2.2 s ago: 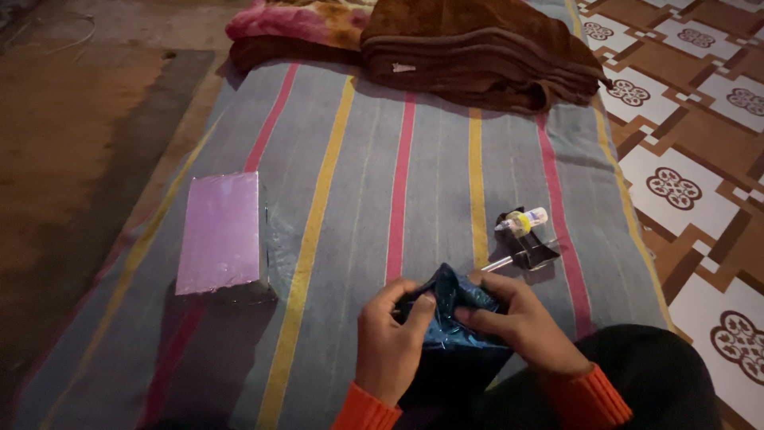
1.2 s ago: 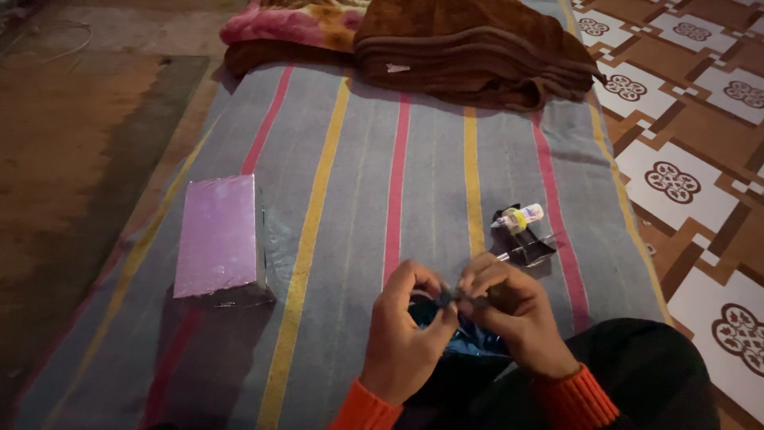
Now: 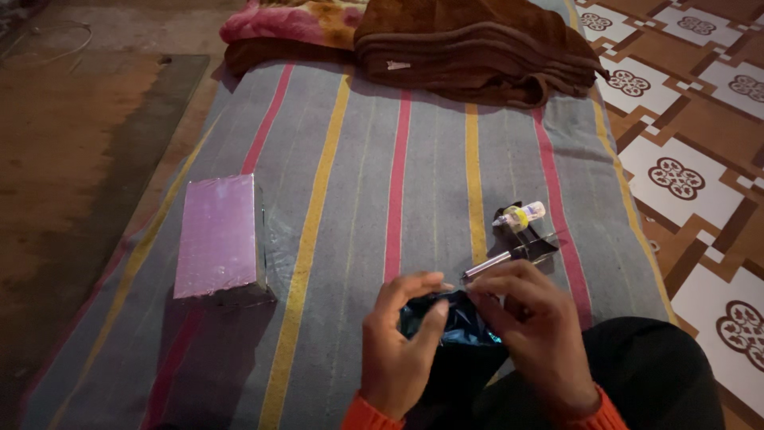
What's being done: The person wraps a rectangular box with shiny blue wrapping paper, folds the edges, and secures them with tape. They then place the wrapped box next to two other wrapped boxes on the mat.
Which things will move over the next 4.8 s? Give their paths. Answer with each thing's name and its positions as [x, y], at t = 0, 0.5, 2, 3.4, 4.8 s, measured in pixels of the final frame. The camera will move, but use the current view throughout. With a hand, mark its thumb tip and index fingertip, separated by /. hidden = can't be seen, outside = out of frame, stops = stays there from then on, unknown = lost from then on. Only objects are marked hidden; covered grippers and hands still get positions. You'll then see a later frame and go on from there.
box wrapped in shiny blue paper: [454, 340] [449, 352] [453, 357] [452, 347] [453, 341]
left hand: [445, 308]/[438, 277] [437, 332]/[437, 325] [440, 348]/[441, 331] [444, 350]/[430, 344] [446, 343]/[431, 304]
right hand: [481, 306]/[474, 291] [475, 336]/[470, 324] [486, 349]/[478, 332] [474, 353]/[461, 331] [473, 355]/[474, 335]

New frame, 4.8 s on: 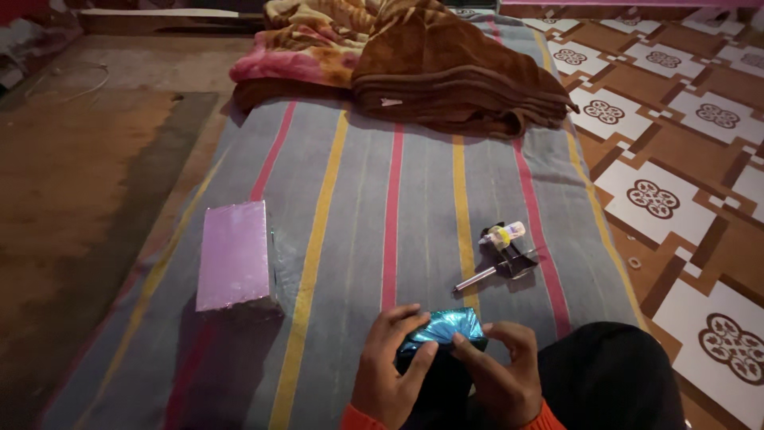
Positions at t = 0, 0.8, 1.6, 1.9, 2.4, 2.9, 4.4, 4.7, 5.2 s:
box wrapped in shiny blue paper: [442, 346] [450, 342] [359, 316] [379, 295] stops
black tape dispenser: [507, 250] [507, 250] [495, 260] [501, 246] [498, 244] [496, 245] [502, 251] stops
left hand: [433, 344]/[420, 311] [442, 358]/[430, 318] [424, 293]/[411, 272] [533, 290]/[495, 221] [516, 278]/[479, 215] [513, 280]/[475, 219] [499, 256]/[506, 250] [503, 252]/[508, 250] [503, 250]/[505, 247]
right hand: [459, 358]/[458, 337] [463, 348]/[464, 327] [508, 262]/[510, 265] [512, 259]/[514, 265] [506, 258]/[502, 264] [504, 262]/[500, 265] [510, 270]/[516, 281] [509, 271]/[516, 280] [512, 276]/[515, 275]

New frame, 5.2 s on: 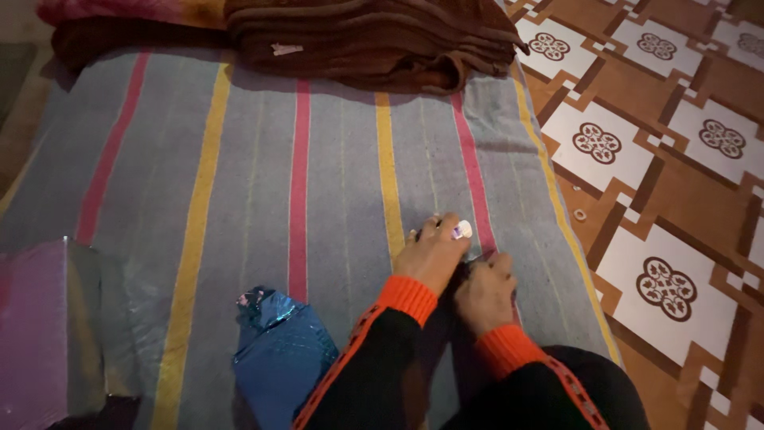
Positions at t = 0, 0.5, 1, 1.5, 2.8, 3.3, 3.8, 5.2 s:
left hand: [456, 253]/[459, 247] [468, 259]/[470, 250] [469, 259]/[470, 249] [470, 307]/[458, 222] [462, 251]/[462, 242] [462, 260]/[464, 249] [455, 258]/[463, 247] [465, 256]/[464, 247]
right hand: [467, 275]/[469, 272] [458, 292]/[502, 258] [470, 266]/[507, 248] [471, 264]/[504, 247] [473, 264]/[508, 250] [471, 265]/[506, 250] [474, 269]/[508, 253] [485, 265]/[528, 246]

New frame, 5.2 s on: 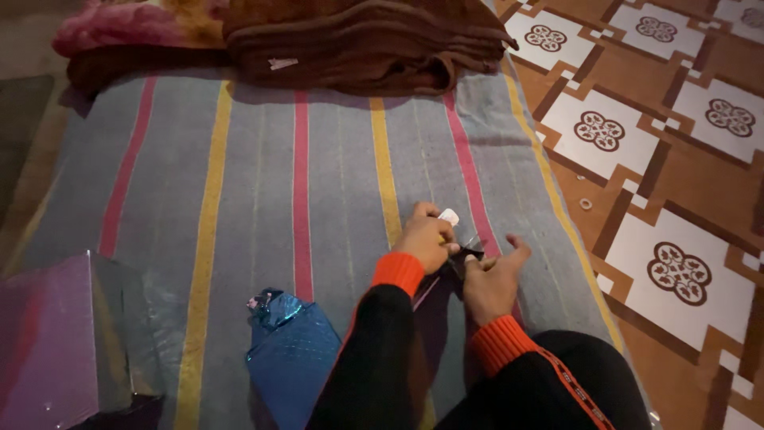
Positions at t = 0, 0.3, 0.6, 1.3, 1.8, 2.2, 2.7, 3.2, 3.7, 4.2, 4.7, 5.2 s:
box wrapped in shiny blue paper: [292, 358] [292, 358] [292, 358] [292, 358] [292, 358] [292, 358] [292, 358] [292, 358] [292, 358] [315, 392] [325, 407] [342, 425]
strip of clear tape: hidden hidden hidden hidden hidden hidden hidden [482, 248] [462, 265] [371, 306] [398, 306] [402, 279]
left hand: [450, 250]/[449, 241] [460, 258]/[454, 247] [462, 262]/[459, 248] [461, 260]/[463, 250] [464, 261]/[467, 254] [461, 263]/[468, 255] [467, 252]/[481, 227] [452, 264]/[433, 219] [414, 305]/[429, 305] [259, 368]/[221, 367] [252, 399]/[251, 375] [284, 386]/[295, 375]
right hand: [469, 256]/[509, 235] [466, 256]/[506, 239] [467, 257]/[506, 241] [472, 258]/[510, 244] [475, 257]/[512, 244] [475, 258]/[512, 244] [474, 256]/[512, 243] [473, 250]/[507, 224] [481, 292]/[493, 247] [330, 390]/[375, 284] [358, 391]/[408, 295] [369, 359]/[418, 267]

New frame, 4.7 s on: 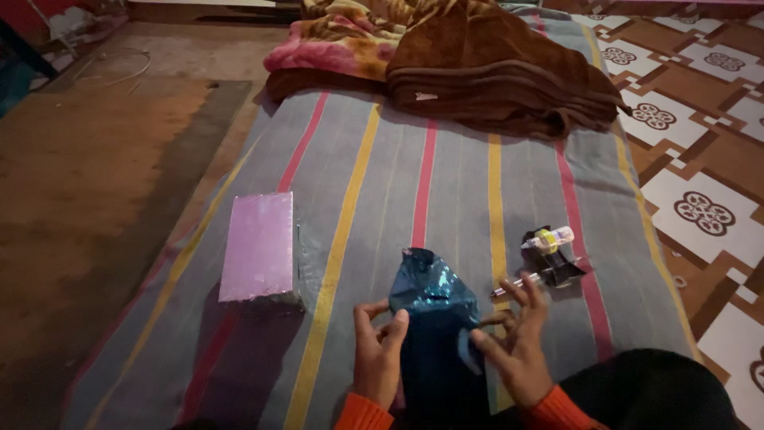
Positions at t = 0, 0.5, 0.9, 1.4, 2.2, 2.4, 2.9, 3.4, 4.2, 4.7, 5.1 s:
box wrapped in shiny blue paper: [439, 346] [460, 357] [461, 371] [459, 375] [460, 377] [460, 377] [458, 373] [459, 378] [459, 373] [463, 359] [465, 364]
strip of clear tape: [518, 279] [531, 254] [518, 246] [508, 237] [518, 234] [524, 242] [521, 235] [520, 237] [521, 235] [524, 235] [529, 233]
left hand: [400, 311]/[389, 305] [436, 300]/[435, 303] [450, 299]/[444, 296] [457, 306]/[453, 302] [458, 309]/[454, 300] [456, 310]/[454, 295] [452, 309]/[456, 300] [449, 308]/[453, 297] [451, 301]/[454, 290] [457, 308]/[458, 298] [455, 302]/[458, 296]
right hand: [475, 334]/[525, 276] [496, 305]/[543, 251] [474, 317]/[524, 241] [470, 313]/[516, 234] [485, 316]/[528, 240] [484, 315]/[536, 239] [479, 308]/[524, 242] [483, 311]/[519, 242] [481, 314]/[528, 239] [486, 306]/[527, 239] [489, 310]/[533, 239]

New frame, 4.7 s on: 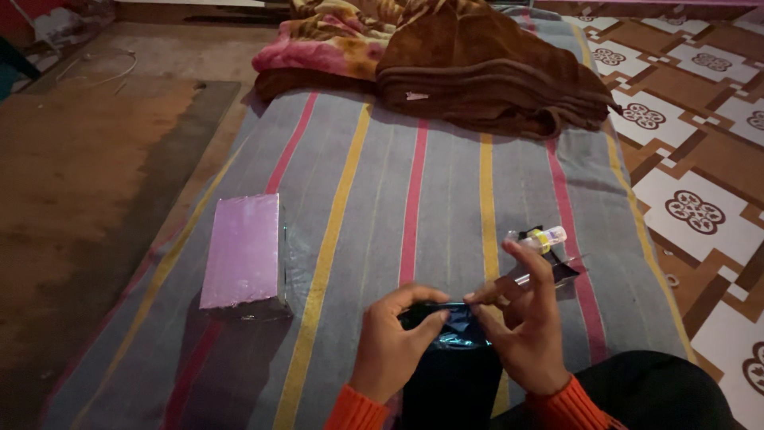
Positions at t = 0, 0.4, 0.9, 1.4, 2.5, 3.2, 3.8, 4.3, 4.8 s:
box wrapped in shiny blue paper: [451, 368] [453, 373] [455, 373] [449, 373] [451, 376] [454, 378] [454, 376] [459, 371] [465, 387]
strip of clear tape: [511, 238] [516, 236] [515, 241] [513, 250] [509, 249] [511, 263] [500, 278] [505, 278] [523, 294]
left hand: [444, 315]/[446, 304] [443, 308]/[446, 302] [442, 312]/[449, 307] [443, 316]/[444, 309] [443, 325]/[448, 313] [431, 336]/[445, 325] [432, 339]/[444, 337] [447, 363]/[444, 337] [464, 373]/[446, 363]
right hand: [475, 312]/[515, 242] [478, 316]/[520, 242] [480, 315]/[514, 249] [477, 321]/[516, 255] [469, 335]/[495, 263] [475, 358]/[500, 284] [464, 367]/[490, 298] [471, 357]/[495, 296] [475, 380]/[499, 337]

